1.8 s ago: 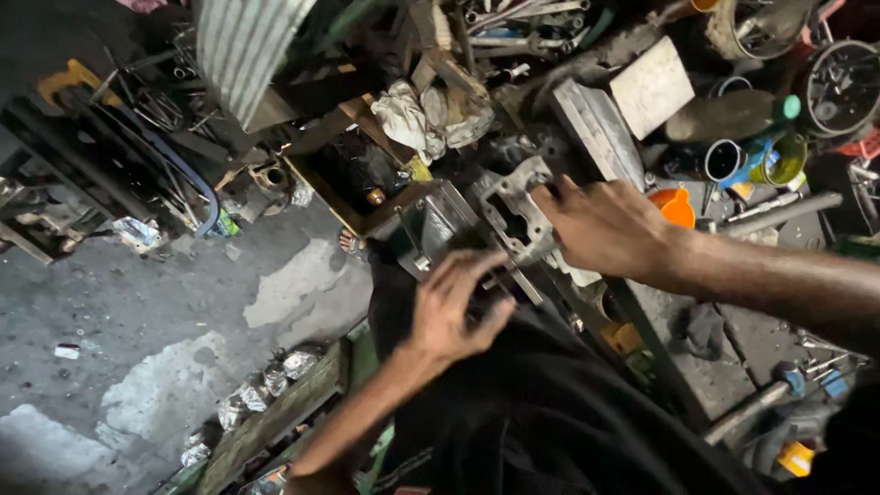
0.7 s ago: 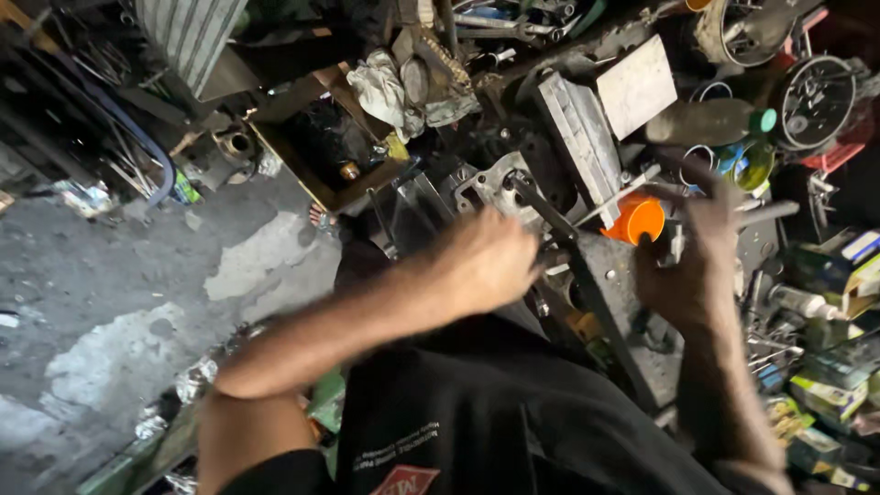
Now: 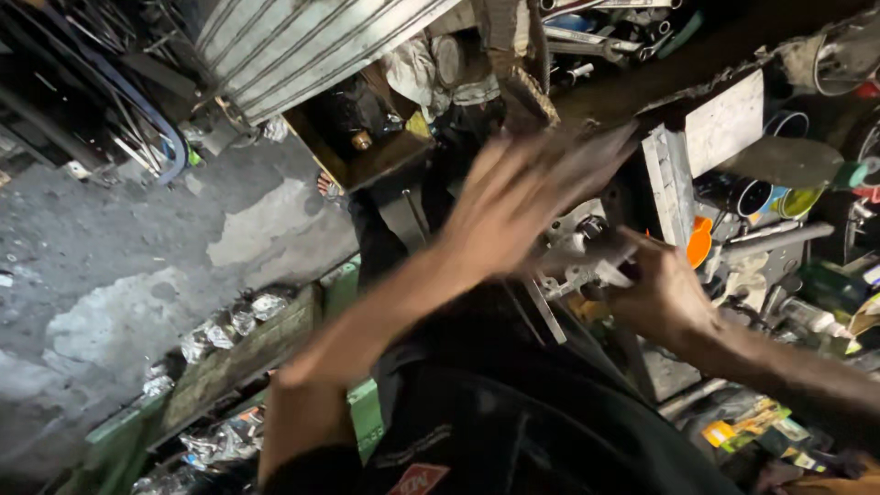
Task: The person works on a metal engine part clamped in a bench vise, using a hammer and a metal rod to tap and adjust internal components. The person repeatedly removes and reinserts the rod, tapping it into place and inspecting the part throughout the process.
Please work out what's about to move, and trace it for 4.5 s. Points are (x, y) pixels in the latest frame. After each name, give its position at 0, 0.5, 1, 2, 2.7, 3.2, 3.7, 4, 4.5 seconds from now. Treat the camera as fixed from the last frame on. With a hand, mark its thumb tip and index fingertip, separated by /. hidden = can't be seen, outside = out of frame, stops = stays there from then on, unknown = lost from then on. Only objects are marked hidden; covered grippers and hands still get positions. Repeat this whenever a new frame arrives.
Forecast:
T-handle metal rod tool: (612, 254) (629, 247) (552, 270) (610, 234) (569, 286) (616, 249) (539, 260) (548, 294) (608, 255)
left hand: (623, 255)/(622, 140) (754, 164)/(708, 124) (529, 314)/(511, 276) (621, 189)/(543, 204) (565, 293)/(529, 196) (763, 203)/(764, 141) (524, 292)/(508, 259) (538, 291)/(531, 228) (747, 220)/(761, 177)
right hand: (583, 286)/(586, 238) (676, 250)/(645, 222) (599, 250)/(573, 211) (699, 231)/(698, 204) (594, 301)/(605, 274) (637, 256)/(619, 222) (586, 265)/(566, 215) (584, 294)/(600, 289) (613, 255)/(592, 222)

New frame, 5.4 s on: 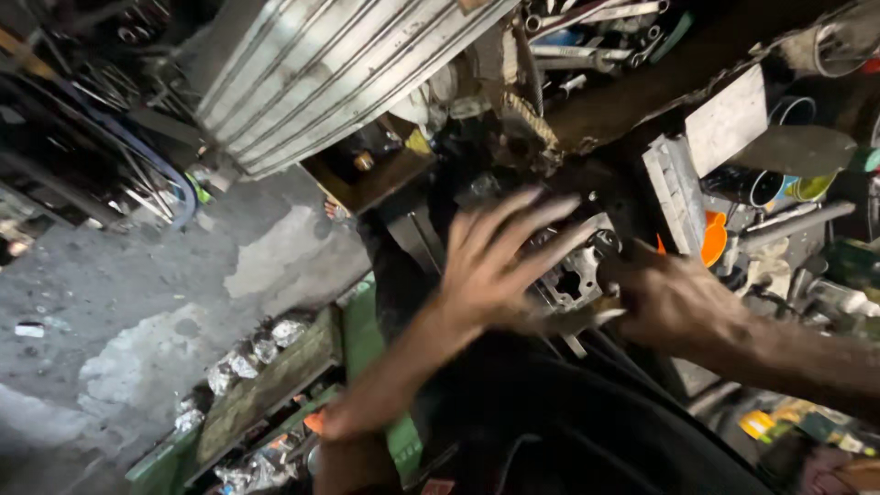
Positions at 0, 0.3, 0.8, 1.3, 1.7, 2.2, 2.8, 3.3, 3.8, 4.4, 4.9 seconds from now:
T-handle metal rod tool: (594, 309) (642, 293) (701, 349) (566, 343) (676, 337) (727, 369) (611, 348) (778, 428) (642, 398) (642, 347) (713, 401)
left hand: (606, 311)/(586, 222) (740, 248)/(767, 190) (548, 296)/(511, 299) (551, 344)/(537, 281) (724, 239)/(740, 184) (558, 308)/(522, 314) (612, 262)/(595, 182) (776, 195)/(754, 121) (533, 323)/(523, 283) (737, 227)/(753, 168) (569, 295)/(533, 303)
right hand: (605, 302)/(598, 285) (635, 246)/(620, 245) (654, 277)/(650, 244) (603, 302)/(601, 286) (620, 240)/(612, 244) (646, 278)/(656, 238) (581, 295)/(592, 243) (627, 270)/(621, 253) (612, 266)/(590, 226) (629, 242)/(610, 240) (652, 295)/(642, 259)

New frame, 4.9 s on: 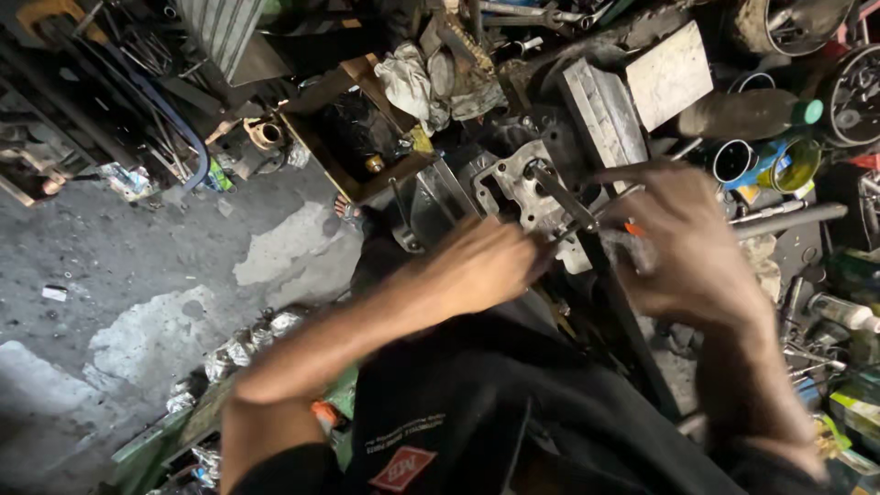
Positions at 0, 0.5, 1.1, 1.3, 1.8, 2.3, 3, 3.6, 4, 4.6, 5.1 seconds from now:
T-handle metal rod tool: (580, 217) (518, 266) (612, 232) (686, 299) (790, 334) (855, 356) (806, 259) (754, 271) stops
dirty beige rag: (760, 258) (760, 258) (760, 258) (760, 258) (760, 258) (760, 258) (760, 258) hidden hidden (595, 223) (548, 207)
left hand: (543, 260)/(508, 269) (518, 291)/(497, 212) (717, 225)/(735, 181) (646, 120)/(670, 76) (372, 215)/(368, 204) (476, 146)/(474, 135) (467, 125)/(464, 119) (510, 117)/(497, 108) (513, 115)/(495, 109) (519, 120)/(507, 114) (520, 121)/(509, 113)
right hand: (627, 261)/(616, 221) (590, 277)/(580, 255) (617, 227)/(591, 221) (659, 250)/(634, 244) (719, 260)/(716, 244) (804, 351)/(816, 340) (759, 250)/(785, 258) unknown

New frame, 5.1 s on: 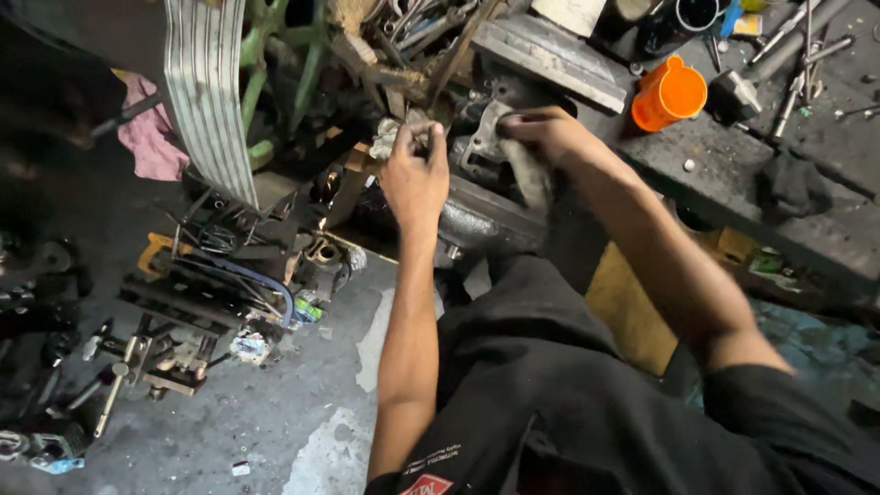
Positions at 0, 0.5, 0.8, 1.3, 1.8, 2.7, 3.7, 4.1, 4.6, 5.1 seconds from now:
dirty beige rag: (529, 172) (529, 180) (526, 132) (500, 145) (508, 155) (611, 240) (730, 167) stops
left hand: (437, 126)/(429, 126) (438, 132)/(431, 132) (418, 140)/(412, 141) (398, 151)/(395, 154) (407, 148)/(394, 144) (439, 125)/(424, 115) (396, 145)/(404, 140) (427, 142)/(439, 141) (431, 149)/(437, 131) (443, 143)/(457, 138)
right hand: (513, 136)/(510, 138) (525, 145)/(509, 146) (566, 170)/(536, 131) (550, 174)/(515, 138) (539, 175)/(522, 156) (611, 206)/(590, 199) outside (736, 174)/(782, 130) (536, 137)/(559, 139) (529, 138)/(550, 140)

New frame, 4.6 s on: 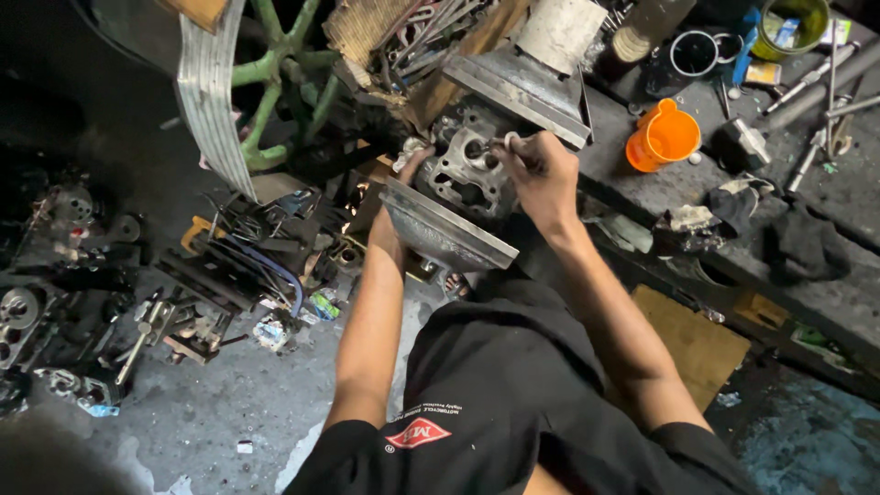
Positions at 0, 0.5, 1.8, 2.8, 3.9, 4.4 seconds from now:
small engine valve: (510, 142) (505, 147) (488, 152) (489, 150) (489, 153) (478, 139)
left hand: (426, 167)/(435, 152) (430, 158)/(447, 157) (435, 158)/(445, 154) (433, 153)/(448, 158) (440, 164)/(450, 158) (428, 147)/(440, 144)
right hand: (504, 154)/(524, 157) (498, 154)/(515, 157) (473, 178)/(482, 149) (486, 184)/(488, 148) (480, 177)/(490, 157) (479, 175)/(477, 139)

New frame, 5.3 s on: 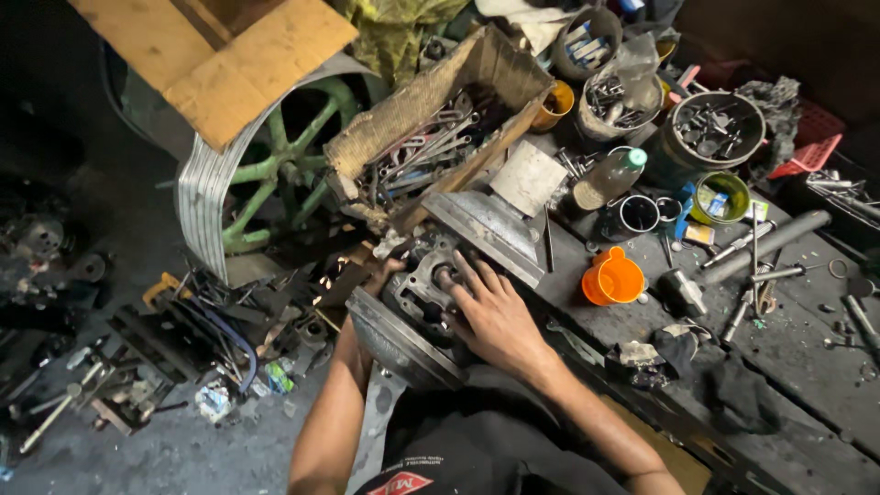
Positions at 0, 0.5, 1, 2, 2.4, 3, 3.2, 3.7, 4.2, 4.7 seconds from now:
dirty beige rag: (657, 349) (657, 349) (657, 349) (657, 349) (657, 349) (657, 349) (665, 382) (524, 417) (570, 484) (499, 332)
small engine valve: (445, 278) (446, 276) (444, 283) (706, 347) (823, 376) (731, 335) hidden hidden hidden hidden
left hand: (399, 263)/(413, 262) (395, 265)/(410, 258) (394, 268)/(410, 262) (386, 270)/(403, 263) (346, 310)/(353, 307) (382, 416)/(374, 403) (397, 423)/(395, 409) (503, 431)/(505, 402) (517, 479)/(516, 445) (533, 446)/(538, 427)
right hand: (446, 315)/(447, 278) (446, 311)/(450, 279) (442, 323)/(450, 292) (512, 295)/(505, 277) (818, 380)/(817, 371) (716, 334)/(735, 331) (696, 358)/(727, 367) (523, 443)/(539, 424) (564, 479)/(574, 476) (458, 336)/(449, 312)

